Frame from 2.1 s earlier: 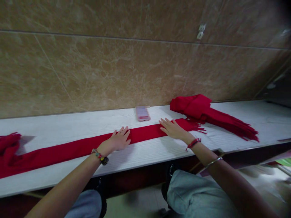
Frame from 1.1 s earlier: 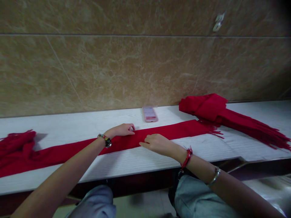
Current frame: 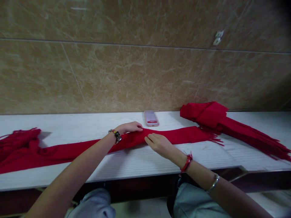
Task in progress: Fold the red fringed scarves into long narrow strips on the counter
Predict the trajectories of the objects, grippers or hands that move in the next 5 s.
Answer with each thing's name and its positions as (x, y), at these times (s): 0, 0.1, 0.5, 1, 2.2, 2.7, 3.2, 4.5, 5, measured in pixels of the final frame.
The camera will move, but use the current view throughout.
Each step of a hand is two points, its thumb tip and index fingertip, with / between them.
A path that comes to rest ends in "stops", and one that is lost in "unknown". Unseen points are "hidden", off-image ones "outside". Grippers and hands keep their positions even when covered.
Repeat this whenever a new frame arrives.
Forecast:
long red fringed scarf: (127, 140) (130, 136) (156, 129) (142, 136) (142, 141) (135, 140) (121, 145) (112, 150) (121, 148)
left hand: (142, 131)/(143, 133) (146, 127)/(146, 129) (178, 107)/(181, 107) (197, 127)/(196, 122) (171, 140)/(175, 138) (162, 145)/(164, 140) (103, 137)/(98, 127) (73, 149)/(88, 140) (75, 153)/(80, 153)
right hand: (149, 141)/(147, 142) (152, 136)/(150, 137) (193, 115)/(187, 114) (208, 135)/(202, 134) (204, 134)/(195, 128) (190, 132)/(186, 127) (133, 142)/(132, 134) (136, 143)/(131, 135) (145, 147)/(142, 148)

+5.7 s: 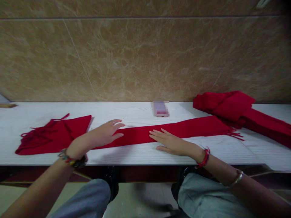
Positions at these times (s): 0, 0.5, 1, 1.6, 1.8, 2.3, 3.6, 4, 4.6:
long red fringed scarf: (134, 136) (148, 134) (154, 133) (154, 132) (151, 133) (138, 135) (128, 137) (131, 137) (133, 136)
left hand: (121, 135)/(124, 127) (143, 140)/(144, 129) (151, 141)/(148, 129) (150, 136)/(148, 125) (150, 139)/(147, 127) (136, 136)/(134, 124) (108, 138)/(117, 136) (102, 144)/(118, 140) (117, 146)/(125, 141)
right hand: (156, 149)/(148, 137) (162, 143)/(157, 130) (175, 132)/(171, 124) (172, 131)/(168, 120) (160, 138)/(155, 127) (149, 145)/(144, 139) (150, 139)/(139, 137) (154, 141)/(141, 140) (153, 143)/(142, 139)

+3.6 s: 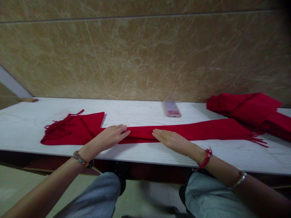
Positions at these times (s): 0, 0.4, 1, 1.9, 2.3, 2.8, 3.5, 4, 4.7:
left hand: (122, 134)/(130, 133) (116, 139)/(130, 136) (130, 142)/(138, 138) (123, 137)/(127, 133) (131, 140)/(133, 139) (127, 136)/(131, 136) (120, 127)/(125, 125) (114, 136)/(127, 130) (113, 137)/(128, 133)
right hand: (163, 138)/(152, 135) (167, 140)/(154, 138) (166, 142)/(154, 137) (164, 144)/(154, 138) (164, 144)/(154, 138) (161, 141)/(154, 137) (153, 134)/(146, 130) (156, 140)/(146, 135) (162, 137)/(148, 137)

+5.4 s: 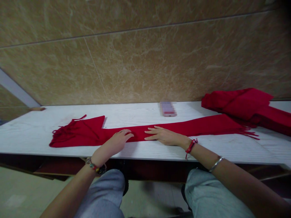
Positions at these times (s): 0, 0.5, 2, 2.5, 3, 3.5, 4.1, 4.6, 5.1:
long red fringed scarf: (140, 133) (141, 133) (145, 132) (150, 132) (151, 132) (152, 131) (153, 132) (153, 132) (157, 131)
left hand: (122, 140)/(134, 136) (134, 135)/(136, 129) (140, 138)/(139, 128) (139, 137)/(141, 135) (136, 138)/(141, 137) (137, 135)/(139, 135) (135, 139)/(147, 137) (148, 137)/(151, 129) (148, 137)/(148, 128)
right hand: (156, 139)/(145, 140) (150, 141)/(144, 131) (153, 136)/(150, 126) (168, 137)/(162, 133) (175, 136)/(167, 134) (177, 136)/(170, 133) (177, 137)/(170, 135) (163, 140)/(159, 129) (198, 130)/(195, 122)

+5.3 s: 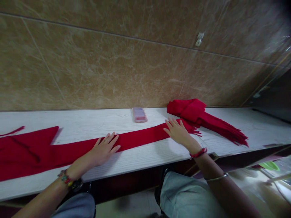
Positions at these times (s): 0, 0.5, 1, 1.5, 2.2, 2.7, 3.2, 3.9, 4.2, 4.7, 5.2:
long red fringed scarf: (128, 140) (100, 148) (103, 146) (104, 145) (114, 142) (113, 142) (133, 123) (162, 131) (148, 131) (142, 133) (140, 133)
left hand: (117, 146)/(117, 136) (110, 140)/(110, 139) (115, 138)/(116, 137) (121, 135)/(120, 137) (130, 133)/(131, 132) (127, 134)/(127, 134) (154, 105)/(154, 104) (183, 118)/(183, 115) (177, 133)/(176, 118) (168, 134)/(173, 125) (177, 128)/(177, 121)
right hand: (163, 129)/(162, 122) (120, 152)/(118, 151) (120, 151)/(120, 153) (122, 146)/(121, 146) (132, 144)/(132, 145) (129, 144)/(129, 145) (162, 115)/(160, 117) (193, 126)/(190, 127) (193, 123)/(190, 124) (192, 125)/(189, 124) (178, 118)/(174, 115)

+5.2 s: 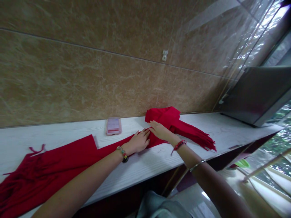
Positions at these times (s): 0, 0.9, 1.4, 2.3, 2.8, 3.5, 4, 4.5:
long red fringed scarf: (110, 151) (103, 159) (85, 167) (88, 162) (77, 165) (85, 162) (80, 164) (73, 165)
left hand: (150, 140)/(151, 133) (52, 164)/(62, 155) (19, 186)/(48, 153) unknown
right hand: (152, 130)/(149, 126) (97, 148)/(96, 142) (83, 174)/(84, 158) (100, 153)/(94, 145) (83, 171)/(73, 166) (107, 152)/(105, 153) (106, 162)/(103, 162) (109, 154)/(105, 150)

